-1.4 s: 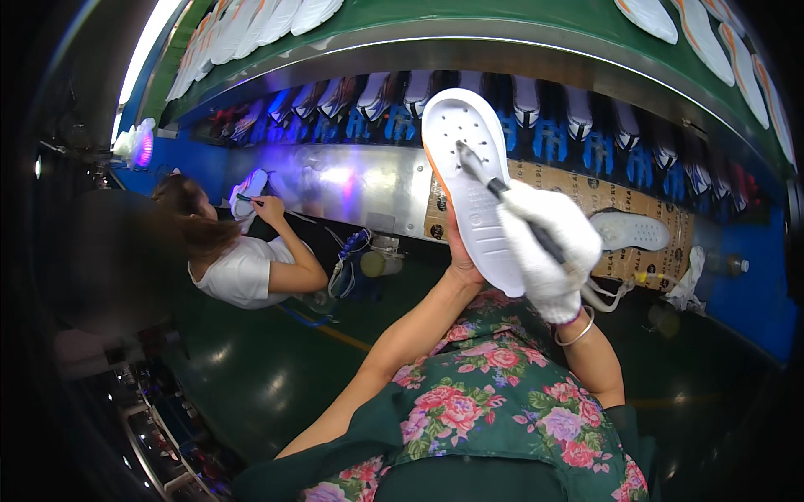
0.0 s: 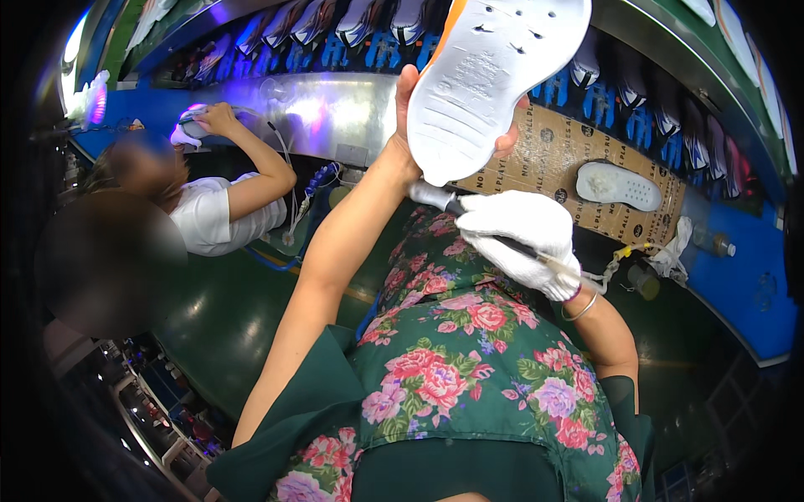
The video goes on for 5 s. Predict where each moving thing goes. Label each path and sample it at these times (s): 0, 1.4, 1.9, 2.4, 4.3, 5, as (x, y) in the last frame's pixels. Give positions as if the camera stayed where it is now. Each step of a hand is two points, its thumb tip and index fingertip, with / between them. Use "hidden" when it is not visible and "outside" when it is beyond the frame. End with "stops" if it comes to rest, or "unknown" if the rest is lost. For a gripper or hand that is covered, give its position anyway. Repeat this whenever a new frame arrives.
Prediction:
glue brush with black handle and tube: (457, 207) (492, 215) (594, 195) (543, 179) (452, 124) (412, 184)
white shoe sole with orange stripe: (487, 69) (496, 109) outside outside stops
white shoe sole with orange stripe: outside outside outside outside (430, 155) (386, 95)
left hand: (390, 63)/(511, 66) (429, 116)/(497, 107) outside outside (379, 131)/(469, 113) (333, 105)/(441, 96)
right hand: (474, 240)/(465, 222) (513, 233)/(510, 221) (608, 210)/(614, 197) (558, 185)/(557, 174) (468, 167)/(456, 144) (434, 216)/(418, 199)

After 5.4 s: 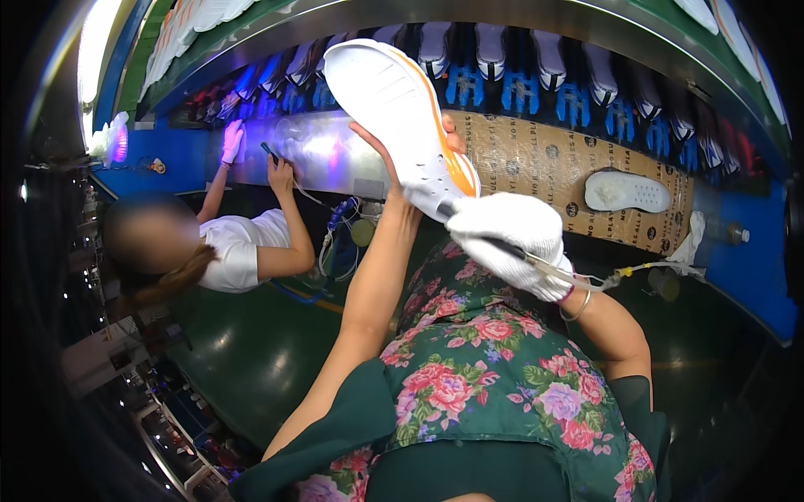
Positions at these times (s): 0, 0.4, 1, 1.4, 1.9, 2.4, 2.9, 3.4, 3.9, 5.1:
glue brush with black handle and tube: (450, 211) (450, 208) (447, 233) (464, 210) (545, 158) (513, 189) (517, 157) (515, 173) (500, 209) (476, 192)
white shoe sole with orange stripe: (402, 125) (433, 111) (494, 164) (490, 176) (495, 147) (487, 164) (492, 174) (496, 173) (485, 149) (465, 100)
left hand: (341, 132)/(428, 100) (368, 93)/(469, 89) (497, 120)/(510, 133) (526, 154)/(514, 155) (468, 125)/(513, 133) (423, 158)/(478, 140) (441, 180)/(510, 154) (459, 183)/(526, 161) (430, 171)/(519, 144) (390, 117)/(490, 100)
right hand: (462, 247)/(451, 231) (464, 243)/(447, 231) (467, 255)/(453, 245) (480, 232)/(470, 221) (557, 177)/(558, 159) (527, 212)/(527, 197) (529, 206)/(526, 176) (522, 215)/(529, 188) (516, 231)/(520, 209) (489, 224)/(485, 208)

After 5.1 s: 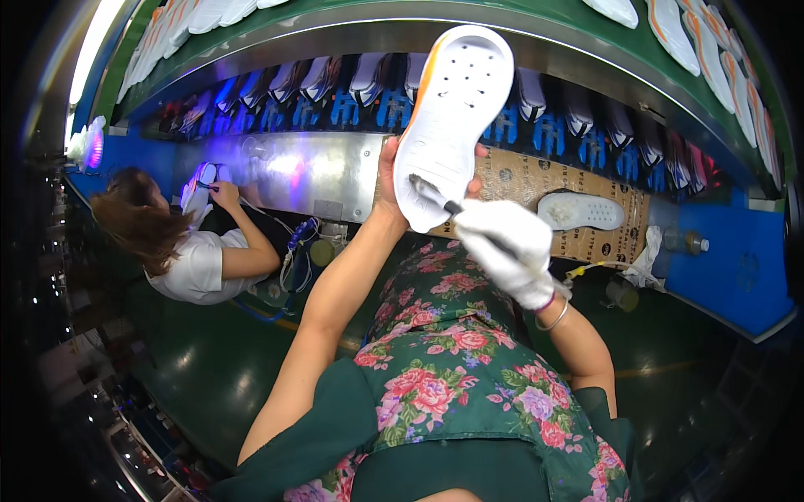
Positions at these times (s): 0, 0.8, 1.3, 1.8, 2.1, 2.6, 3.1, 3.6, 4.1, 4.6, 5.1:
glue brush with black handle and tube: (454, 208) (418, 227) (425, 225) (524, 145) (538, 222) (530, 223) (509, 214) (532, 172) (427, 199) (436, 158) (426, 175)
white shoe sole with orange stripe: (450, 125) (485, 149) (467, 143) (463, 176) (448, 139) (487, 65) (519, 6) outside stops
white shoe sole with orange stripe: outside outside outside outside outside (262, 12) (234, 70) (212, 141) (414, 239) (414, 216) (404, 209)
left hand: (379, 136)/(468, 126) (409, 124)/(485, 136) (394, 116)/(476, 127) (419, 155)/(480, 165) (365, 166)/(470, 134) outside outside (200, 125)/(196, 112) (389, 196)/(435, 197) (372, 192)/(454, 191) (366, 189)/(442, 191)
right hand: (465, 237)/(462, 222) (427, 264)/(417, 246) (432, 252)/(432, 238) (515, 181)/(518, 164) (546, 239)/(546, 219) (540, 231)/(543, 221) (521, 217)/(523, 207) (543, 185)/(546, 168) (447, 211)/(444, 194) (444, 192)/(440, 171) (441, 210)/(434, 190)

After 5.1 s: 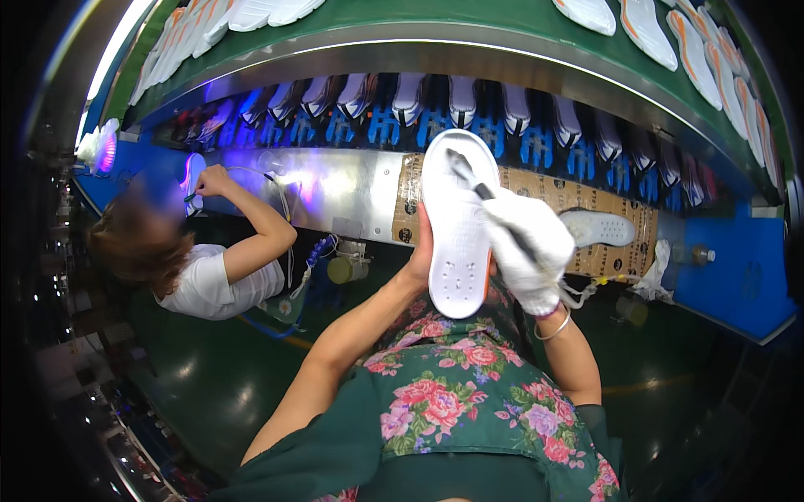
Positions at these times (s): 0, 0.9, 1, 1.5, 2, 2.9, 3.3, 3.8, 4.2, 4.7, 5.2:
glue brush with black handle and tube: (484, 192) (429, 256) (442, 236) (425, 271) (433, 272) (448, 272) (520, 203) (500, 225) (509, 207) (496, 180) (479, 192)
white shoe sole with orange stripe: (460, 223) (416, 165) (415, 164) (427, 159) (475, 177) (476, 219) (483, 190) (478, 205) (490, 193) (488, 200) (484, 172)
left hand: (414, 204)/(486, 208) (365, 164)/(455, 182) (363, 160)/(452, 177) (368, 139)/(459, 151) (425, 139)/(491, 173) (506, 188)/(494, 198) (471, 181)/(502, 185) (418, 184)/(477, 184) (442, 209)/(503, 180) (446, 205)/(508, 197) (435, 181)/(506, 172)
right hand: (495, 225)/(493, 206) (446, 281)/(439, 267) (451, 271)/(444, 256) (441, 292)/(435, 281) (448, 305)/(435, 286) (468, 281)/(462, 268) (531, 219)/(534, 205) (510, 246)/(513, 231) (514, 232)/(523, 219) (494, 230)/(495, 199) (490, 228)/(496, 201)

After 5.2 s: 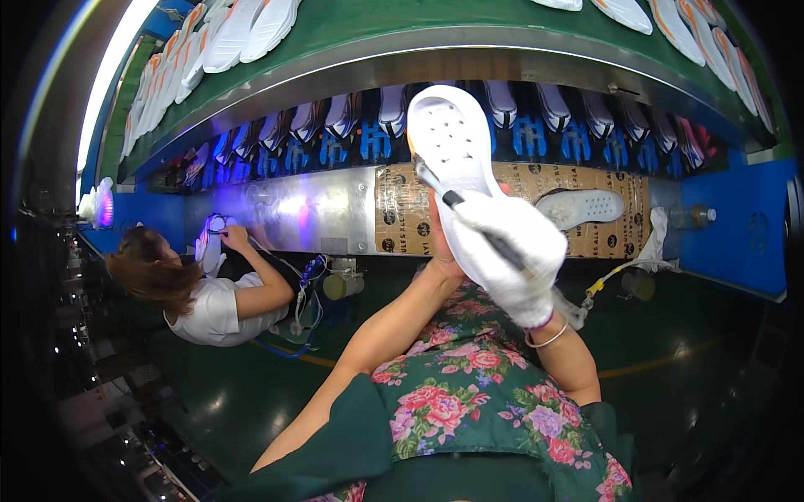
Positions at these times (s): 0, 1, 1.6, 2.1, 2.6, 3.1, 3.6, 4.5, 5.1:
glue brush with black handle and tube: (454, 200) (447, 229) (429, 262) (441, 244) (427, 262) (492, 180) (561, 200) (494, 217) (491, 208)
white shoe sole with orange stripe: (457, 178) (424, 146) (446, 147) (482, 164) (486, 165) (458, 170) (405, 139) outside outside
white shoe sole with orange stripe: (270, 26) (270, 26) (270, 26) (270, 26) (270, 26) (270, 26) (270, 26) (268, 24) (296, 215)
left hand: (418, 192)/(487, 170) (370, 163)/(460, 140) (379, 153)/(469, 140) (390, 148)/(483, 153) (405, 150)/(480, 145) (415, 160)/(466, 155) (324, 174)/(439, 114) (276, 47)/(260, 29) (227, 180)/(240, 158)
right hand: (471, 233)/(472, 205) (465, 254)/(459, 238) (453, 277)/(445, 264) (460, 278)/(444, 262) (450, 285)/(438, 273) (503, 198)/(500, 182) (572, 211)/(569, 192) (509, 222)/(509, 212) (507, 219)/(507, 200)

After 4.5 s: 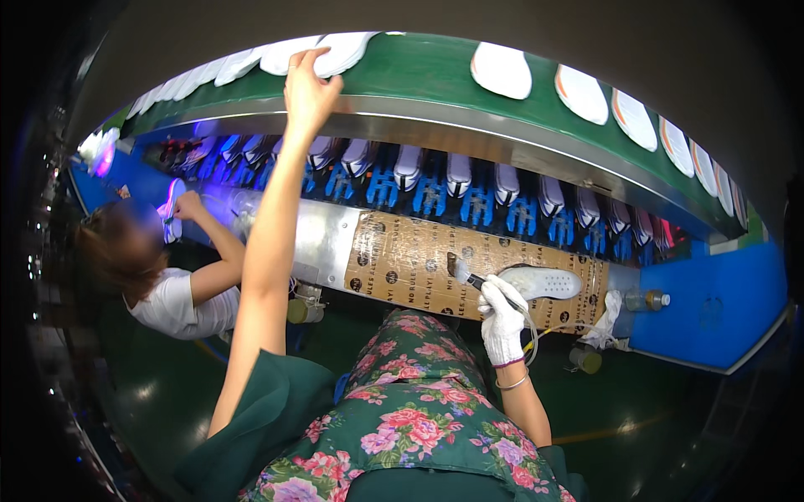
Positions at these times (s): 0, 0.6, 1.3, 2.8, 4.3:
glue brush with black handle and tube: (476, 281) (485, 274) (416, 247) (389, 281) (469, 222)
white shoe sole with orange stripe: (342, 53) (332, 237) (397, 271) (359, 217) (387, 75)
left hand: (335, 74)/(327, 51) (257, 183)/(274, 167) (355, 251)/(426, 262) (326, 210)/(398, 229) (375, 81)/(399, 47)
right hand: (488, 288)/(490, 279) (497, 285)/(500, 270) (428, 270)/(430, 254) (394, 314)/(383, 299) (487, 230)/(486, 213)

